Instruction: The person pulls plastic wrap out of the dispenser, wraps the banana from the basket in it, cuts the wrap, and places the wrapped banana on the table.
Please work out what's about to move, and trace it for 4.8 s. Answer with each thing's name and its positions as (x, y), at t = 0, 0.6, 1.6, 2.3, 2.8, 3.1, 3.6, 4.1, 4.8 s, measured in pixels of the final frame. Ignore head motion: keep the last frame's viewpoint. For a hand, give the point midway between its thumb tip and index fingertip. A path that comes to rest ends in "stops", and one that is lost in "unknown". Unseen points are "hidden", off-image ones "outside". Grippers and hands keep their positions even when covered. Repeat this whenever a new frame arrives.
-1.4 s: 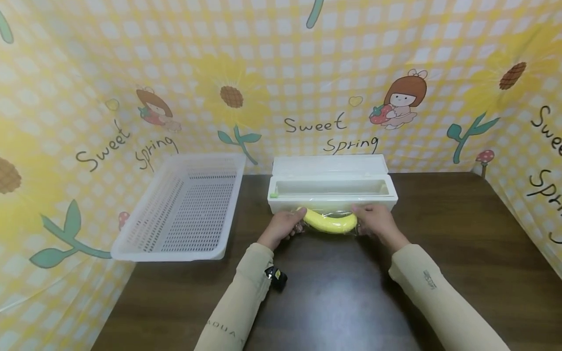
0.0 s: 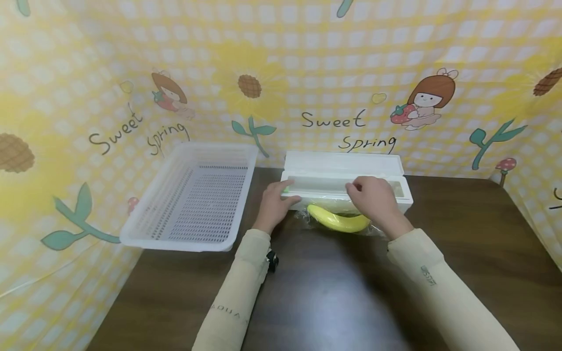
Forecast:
right hand: (341, 192) (279, 192) (276, 194) (287, 195) (296, 195) (298, 195) (309, 196) (314, 197) (314, 195)

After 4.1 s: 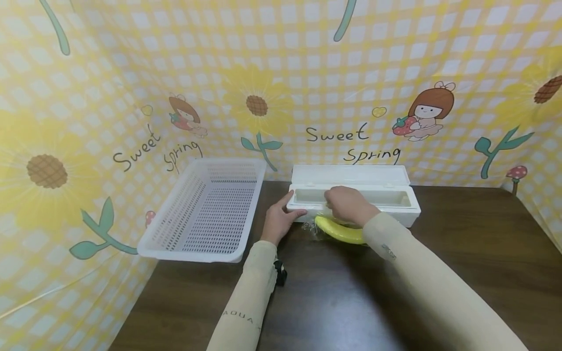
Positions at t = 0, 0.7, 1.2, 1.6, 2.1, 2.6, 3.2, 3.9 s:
right hand: (320, 207) (320, 205) (325, 204) (334, 204) (340, 205) (343, 205) (353, 204) (355, 205)

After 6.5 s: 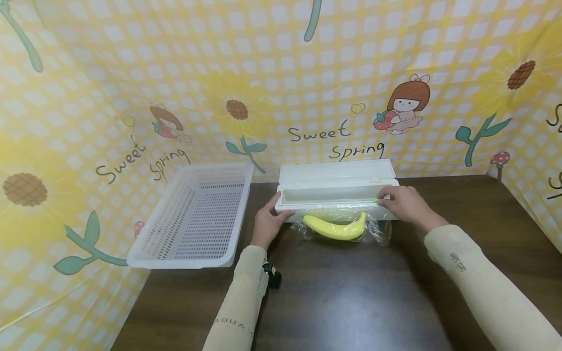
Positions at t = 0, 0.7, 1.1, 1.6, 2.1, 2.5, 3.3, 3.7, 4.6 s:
yellow banana bunch: (335, 229) (335, 229) (335, 229) (335, 229) (335, 229) (335, 229) (335, 229) (339, 241) (340, 241)
clear plastic wrap sheet: (339, 220) (339, 220) (339, 220) (339, 220) (339, 220) (339, 220) (338, 223) (340, 234) (341, 238)
left hand: (278, 200) (277, 199) (277, 199) (277, 199) (277, 200) (279, 202) (280, 215) (280, 227) (289, 249)
right hand: (367, 200) (375, 200) (379, 200) (385, 200) (389, 200) (377, 202) (378, 210) (381, 220) (373, 240)

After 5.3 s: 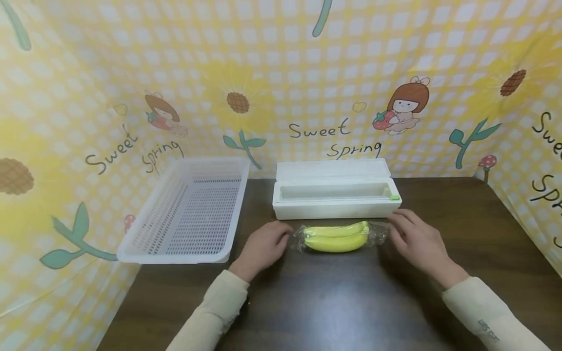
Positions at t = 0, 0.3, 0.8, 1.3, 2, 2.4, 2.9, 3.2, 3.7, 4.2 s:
yellow banana bunch: (335, 238) (340, 239) (340, 238) (341, 236) (339, 235) (338, 231) (343, 225) (350, 225) (378, 226) (380, 229)
clear plastic wrap sheet: (338, 235) (340, 236) (340, 235) (341, 233) (339, 233) (338, 229) (343, 223) (350, 223) (378, 224) (380, 227)
left hand: (285, 233) (325, 238) (322, 227) (312, 213) (308, 212) (307, 210) (310, 206) (318, 207) (335, 215) (342, 220)
right hand: (375, 223) (346, 222) (348, 231) (351, 230) (345, 222) (345, 214) (358, 204) (362, 202) (389, 205) (396, 207)

